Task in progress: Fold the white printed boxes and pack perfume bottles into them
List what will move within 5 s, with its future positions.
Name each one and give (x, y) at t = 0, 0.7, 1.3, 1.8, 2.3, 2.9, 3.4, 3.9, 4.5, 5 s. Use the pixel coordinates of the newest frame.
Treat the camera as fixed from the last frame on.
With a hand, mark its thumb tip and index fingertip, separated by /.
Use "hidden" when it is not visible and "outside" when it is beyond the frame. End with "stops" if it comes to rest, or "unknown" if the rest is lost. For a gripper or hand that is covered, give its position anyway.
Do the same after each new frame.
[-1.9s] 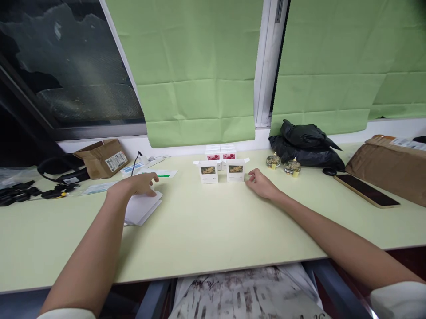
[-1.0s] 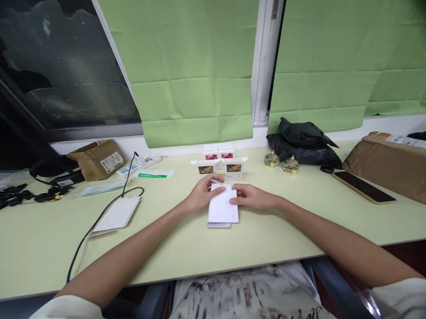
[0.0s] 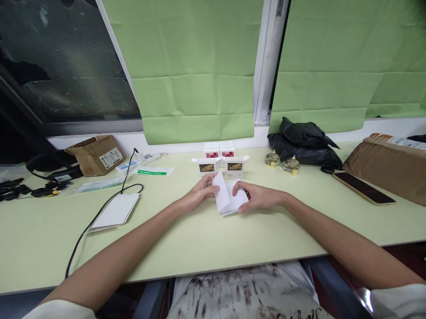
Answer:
white cardboard insert: (228, 196) (229, 185) (228, 184) (228, 184) (227, 187) (222, 199) (221, 200) (223, 185) stops
left hand: (220, 187)/(221, 178) (227, 192)/(219, 173) (225, 192)/(225, 180) (224, 192)/(226, 179) (230, 194)/(229, 181) (228, 187)/(224, 183) (229, 187)/(221, 184) (230, 188)/(229, 189) (227, 187)/(226, 185) (223, 185)/(226, 185)
right hand: (239, 212)/(235, 197) (236, 196)/(238, 186) (239, 184)/(239, 169) (246, 179)/(235, 183) (236, 195)/(231, 185) (231, 205)/(230, 197) (231, 193)/(235, 200) (234, 192)/(239, 194) (235, 193)/(238, 193) (238, 190)/(237, 190)

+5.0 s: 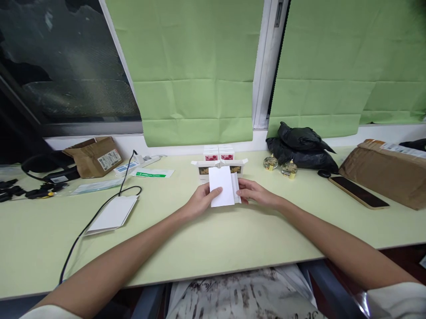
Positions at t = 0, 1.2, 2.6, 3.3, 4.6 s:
white cardboard insert: (223, 186) (236, 198) (238, 203) stops
white cardboard insert: (113, 214) (113, 214) (189, 208) (216, 199) (216, 189)
left hand: (223, 188)/(225, 188) (227, 202)/(225, 204) (192, 201)/(184, 197) (213, 193)/(212, 190) (215, 196)/(217, 189)
right hand: (237, 193)/(235, 193) (242, 188)/(243, 190) (237, 191)/(236, 189) (232, 203)/(231, 181) (236, 190)/(233, 171)

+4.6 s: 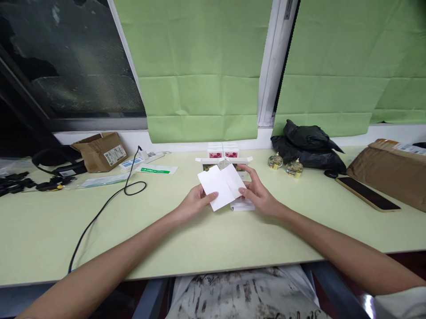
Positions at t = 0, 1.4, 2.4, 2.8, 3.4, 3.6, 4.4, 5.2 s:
left hand: (219, 193)/(221, 186) (227, 202)/(227, 196) (226, 199)/(227, 191) (228, 201)/(226, 192) (230, 205)/(229, 199) (232, 210)/(233, 202) (223, 197)/(225, 183) (217, 188)/(220, 185)
right hand: (241, 188)/(237, 168) (234, 196)/(232, 191) (235, 198)/(232, 192) (232, 199)/(230, 195) (229, 200)/(229, 205) (233, 195)/(242, 209) (233, 196)/(235, 195) (237, 189)/(234, 177)

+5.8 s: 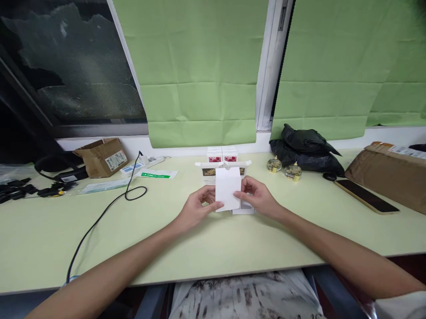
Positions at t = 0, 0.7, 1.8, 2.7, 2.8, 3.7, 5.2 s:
white cardboard insert: (228, 188) (229, 188) (231, 184) (242, 175) (240, 177) (239, 178) (235, 179)
white perfume box with gold picture: (208, 174) (208, 174) (211, 177) (223, 188) (224, 190) (226, 192) (226, 198)
left hand: (224, 203)/(222, 192) (222, 201)/(222, 191) (207, 181)/(201, 173) (209, 191)/(214, 177) (210, 193)/(216, 179) (213, 194)/(218, 184) (215, 199)/(217, 189)
right hand: (235, 193)/(244, 194) (235, 192)/(235, 183) (237, 186)/(239, 171) (248, 181)/(255, 167) (247, 183)/(254, 169) (245, 182)/(251, 170) (242, 184)/(245, 162)

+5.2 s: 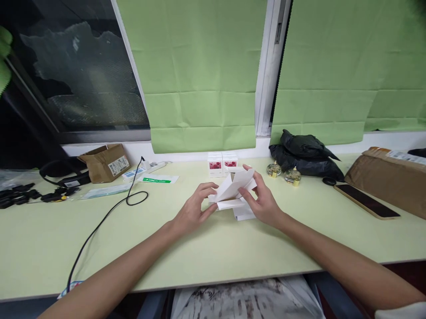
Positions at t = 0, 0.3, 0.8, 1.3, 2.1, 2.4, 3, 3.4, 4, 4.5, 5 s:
white perfume box with gold picture: (226, 203) (224, 207) (225, 207) (229, 208) stops

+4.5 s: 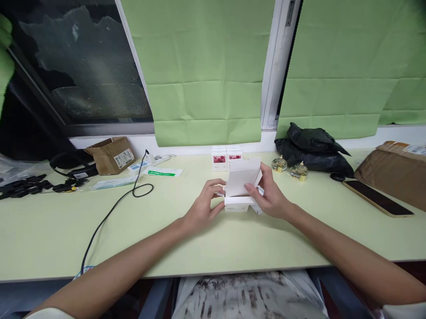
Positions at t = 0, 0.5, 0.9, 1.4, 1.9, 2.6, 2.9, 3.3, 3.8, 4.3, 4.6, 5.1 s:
white cardboard insert: (243, 178) (238, 172) (230, 166) (229, 167) (228, 168) (226, 175) (222, 179) (220, 179) (224, 180) (224, 182) (226, 180) (227, 180)
white perfume box with gold picture: (237, 204) (235, 203) (229, 195) (228, 197) (230, 196) (228, 196) (224, 197) (222, 198) (224, 197) (221, 200) (224, 198) (225, 198)
left hand: (224, 202)/(226, 195) (223, 200)/(224, 191) (219, 189)/(218, 183) (216, 192)/(216, 187) (219, 193)/(216, 182) (216, 185)/(214, 169) (218, 183)/(216, 177) (213, 184)/(212, 190) (213, 180)/(219, 180) (228, 204)/(222, 183) (227, 199)/(223, 182) (218, 193)/(220, 180)
right hand: (248, 187)/(250, 163) (245, 181)/(245, 158) (233, 174)/(236, 154) (234, 174)/(235, 154) (236, 177)/(233, 154) (236, 181)/(233, 170) (235, 183)/(230, 177) (234, 182)/(231, 179) (235, 182)/(233, 181) stops

